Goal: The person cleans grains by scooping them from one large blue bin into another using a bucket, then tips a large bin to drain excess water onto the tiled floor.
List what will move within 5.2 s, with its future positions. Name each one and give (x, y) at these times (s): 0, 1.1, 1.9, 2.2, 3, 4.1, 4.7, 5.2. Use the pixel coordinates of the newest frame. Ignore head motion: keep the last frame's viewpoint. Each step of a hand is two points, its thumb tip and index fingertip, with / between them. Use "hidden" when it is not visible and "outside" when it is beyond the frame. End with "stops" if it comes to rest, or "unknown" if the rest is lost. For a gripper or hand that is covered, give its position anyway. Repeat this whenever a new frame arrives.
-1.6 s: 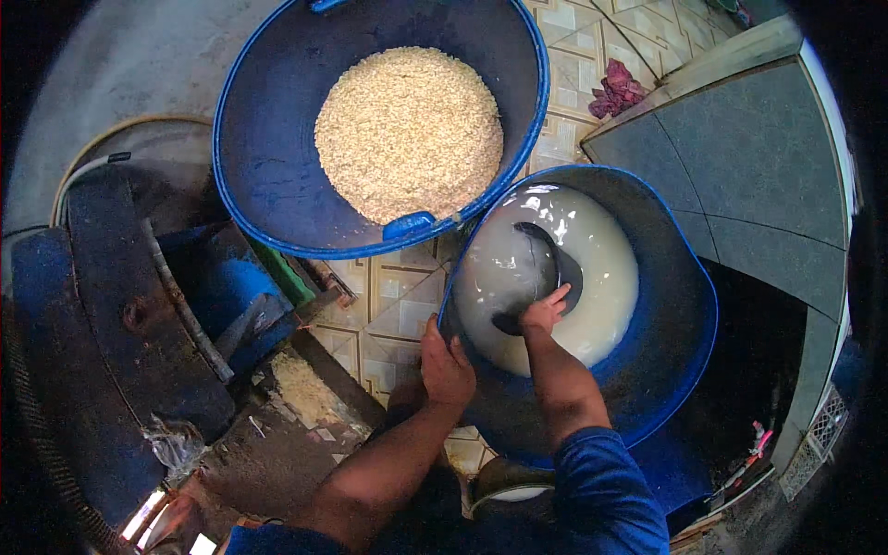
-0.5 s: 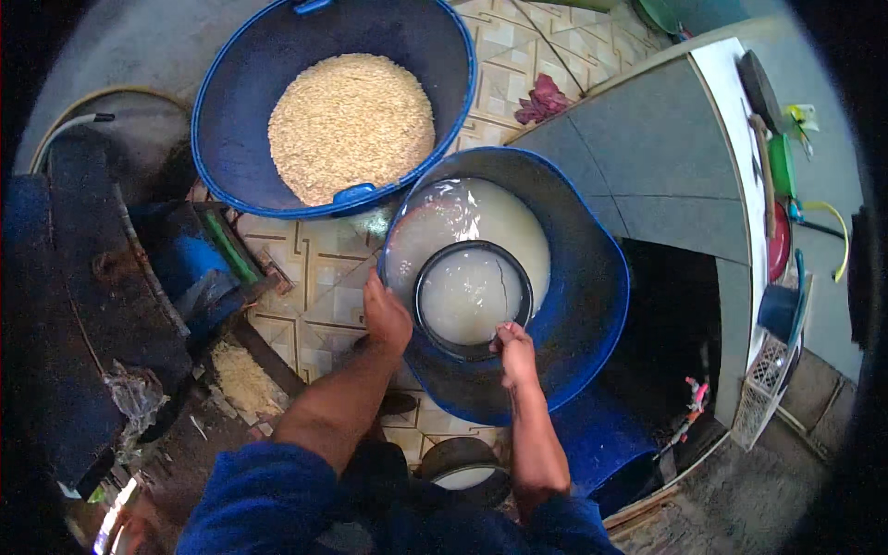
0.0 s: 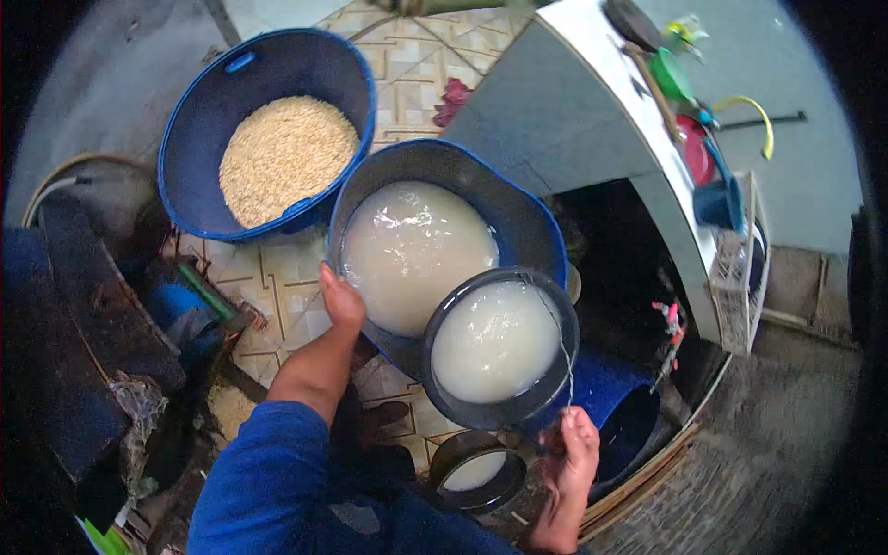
black bucket with wire handle: (499, 347) (511, 538) outside outside (555, 533) (458, 282) (444, 260) (416, 255)
large blue bin with warped rim: (444, 257) (492, 347) (492, 347) (492, 347) (492, 347) (445, 264) (440, 257) (436, 255)
left hand: (341, 276)/(320, 260) (519, 512)/(516, 511) outside outside (583, 535)/(589, 527) (358, 282)/(321, 258) (360, 282)/(324, 265) (361, 291)/(325, 272)
right hand: (570, 414)/(562, 417) (526, 553)/(509, 551) outside outside (535, 548)/(541, 534) (492, 305)/(513, 298) (452, 272)/(465, 258) (425, 269)/(440, 253)

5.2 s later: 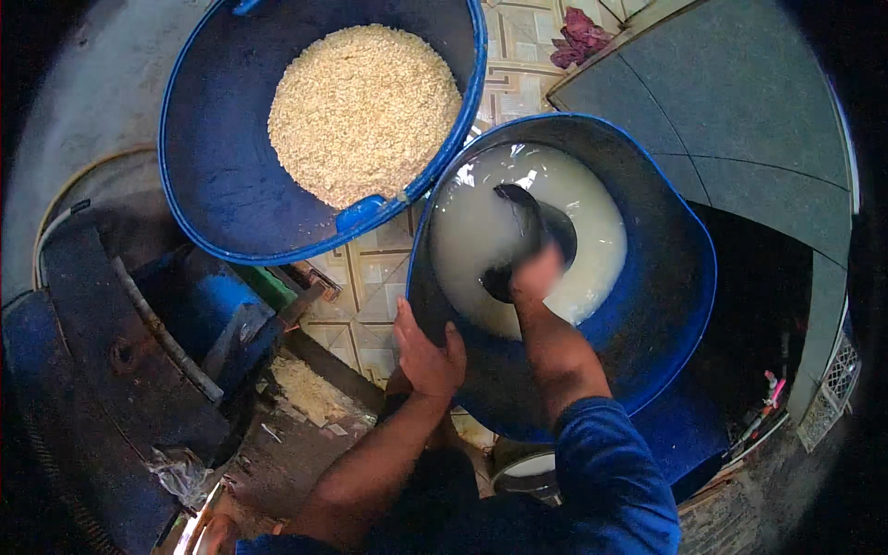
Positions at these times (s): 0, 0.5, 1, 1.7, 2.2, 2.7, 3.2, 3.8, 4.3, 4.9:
black bucket with wire handle: (524, 243) (504, 241) (528, 265) (619, 516) outside outside outside outside outside (611, 475)
large blue bin with warped rim: (559, 277) (561, 278) (567, 282) (562, 256) (587, 279) stops
left hand: (450, 326)/(400, 300) (451, 326)/(401, 300) (448, 318)/(402, 289) (451, 299)/(397, 264) (541, 481)/(531, 477) (544, 549)/(544, 548) outside outside outside (512, 406)/(499, 379)
right hand: (534, 262)/(555, 245) (516, 259)/(531, 247) (538, 295)/(539, 302) outside outside outside outside outside outside (627, 521)/(654, 504)

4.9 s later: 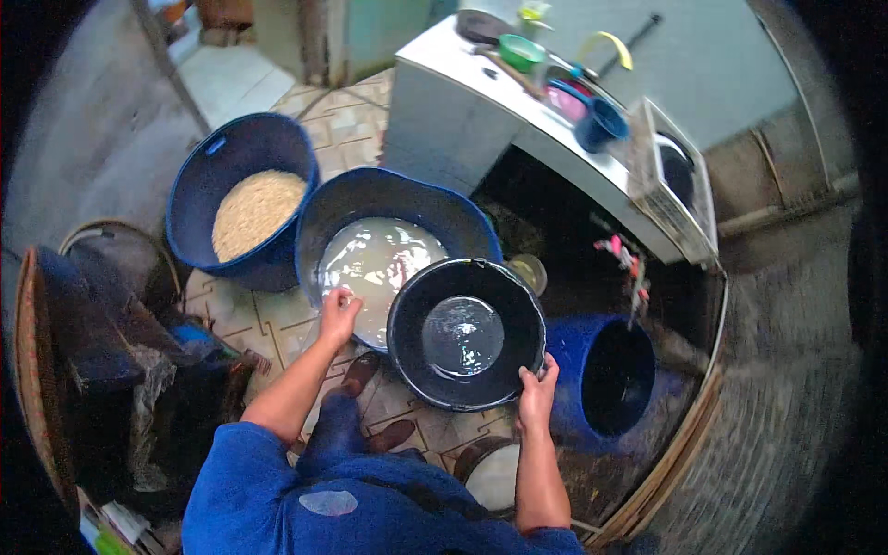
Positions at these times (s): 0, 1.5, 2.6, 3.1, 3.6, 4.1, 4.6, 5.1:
black bucket with wire handle: (465, 333) (384, 273) (372, 272) (378, 279) (460, 352) (503, 485) (529, 535) (567, 532)
left hand: (362, 302)/(352, 297) (313, 293)/(297, 287) (315, 290)/(299, 281) (312, 293)/(299, 279) (326, 291)/(305, 267) (467, 437)/(461, 434) (544, 507)/(543, 505) (579, 536)/(586, 527)
right hand: (522, 370)/(545, 354) (390, 289)/(403, 264) (379, 283)/(385, 291) (415, 293)/(413, 304) (486, 404)/(479, 419) (528, 505)/(514, 507) (543, 552)/(522, 554) outside/(535, 549)

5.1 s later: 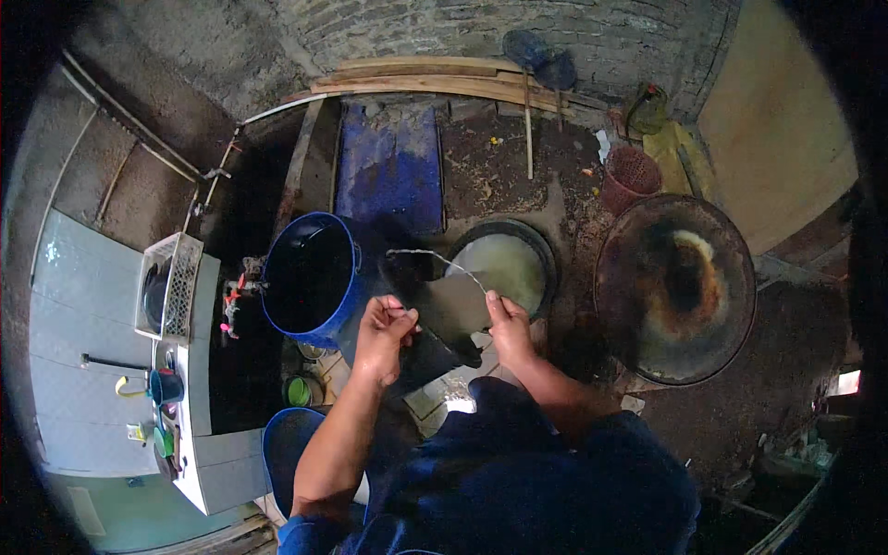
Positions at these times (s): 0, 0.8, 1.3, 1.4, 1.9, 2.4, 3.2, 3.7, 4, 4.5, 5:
black bucket with wire handle: (423, 316) (339, 326) (298, 444) (299, 460) (321, 472) (348, 469) (355, 466) (366, 471) (360, 473) (341, 479) (296, 506)
large blue bin with warped rim: (312, 465) (312, 465) (312, 465) (312, 465) (339, 463) (339, 467) stops
left hand: (413, 311)/(399, 306) (306, 349)/(289, 344) (282, 490)/(276, 488) (289, 508)/(290, 506) (365, 518)/(377, 533) (371, 524)/(374, 533) (372, 524)/(376, 533) (372, 523)/(376, 532) (370, 525)/(375, 534) (370, 524)/(369, 534) (375, 522)/(376, 536)
right hand: (492, 294)/(487, 314) (438, 307)/(434, 324) (332, 399)/(320, 373) (313, 415)/(305, 392) (311, 452)/(297, 435) (344, 459)/(322, 450) (362, 461)/(342, 463) (370, 464)/(346, 457) (368, 477)/(370, 470) (339, 470)/(343, 467) (294, 497)/(300, 496)

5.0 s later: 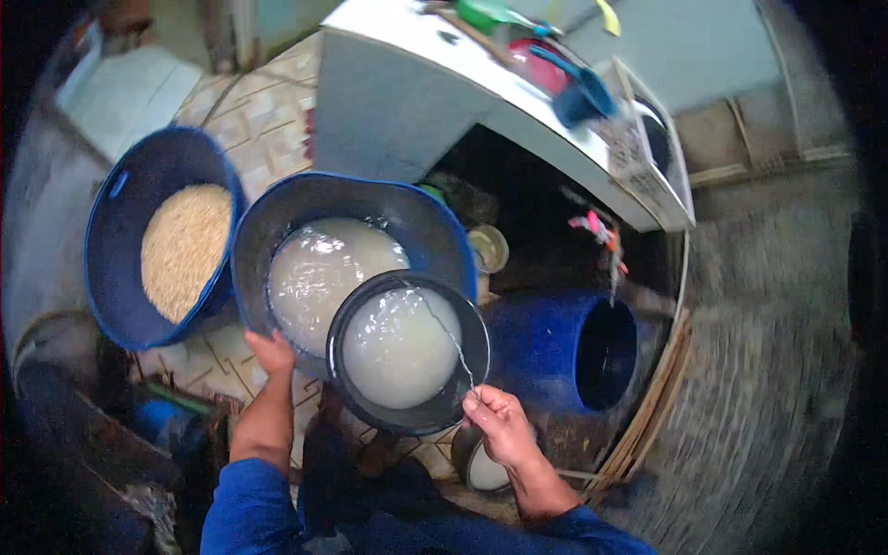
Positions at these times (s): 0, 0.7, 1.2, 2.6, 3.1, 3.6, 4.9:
black bucket with wire handle: (408, 351) (546, 489) (556, 506) (592, 486) (511, 418) (402, 321) (334, 294)
left hand: (272, 333)/(245, 327) (484, 445)/(480, 444) (566, 489)/(563, 488) (609, 477)/(614, 467) (438, 383)/(434, 375) (292, 328)/(257, 334) (284, 350)/(260, 344)
right hand: (465, 401)/(466, 413) (552, 498)/(539, 501) (559, 522)/(540, 527) (583, 503)/(581, 496) (560, 436)/(562, 423) (454, 325)/(464, 329) (356, 280)/(360, 278)

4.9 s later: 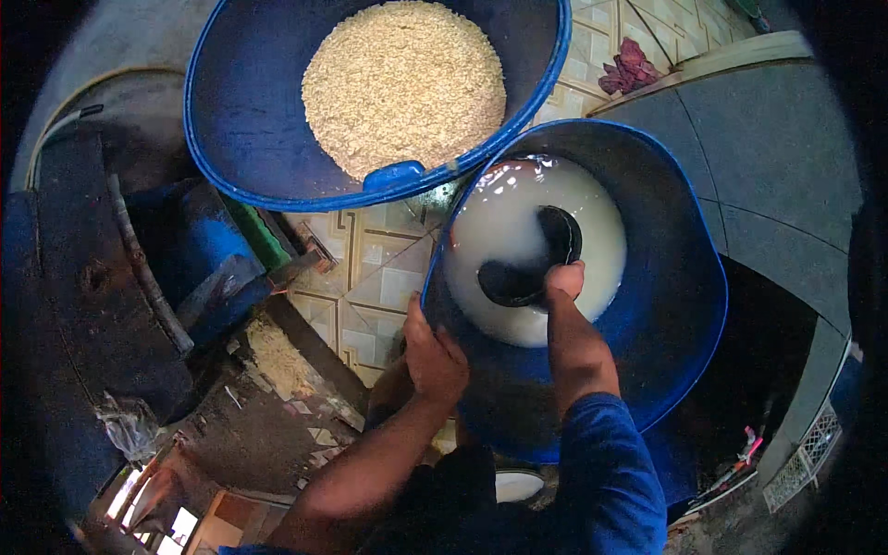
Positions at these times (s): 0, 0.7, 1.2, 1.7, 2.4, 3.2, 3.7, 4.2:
black bucket with wire handle: (530, 257) (513, 261) (575, 322) (612, 445) hidden hidden (647, 375) (581, 292)
large blue bin with warped rim: (573, 289) (575, 301) (578, 333) (511, 373) (511, 373) (511, 373) (511, 373) (575, 329)
left hand: (441, 326)/(414, 294) (442, 323)/(418, 291) (452, 318)/(425, 275) (404, 375)/(395, 345) (345, 409)/(336, 388) (392, 421)/(396, 408) (436, 334)/(409, 305) (451, 290)/(436, 279)
right hand: (565, 265)/(569, 266) (545, 284)/(549, 278) (614, 392)/(627, 381) (665, 522)/(696, 488) unknown

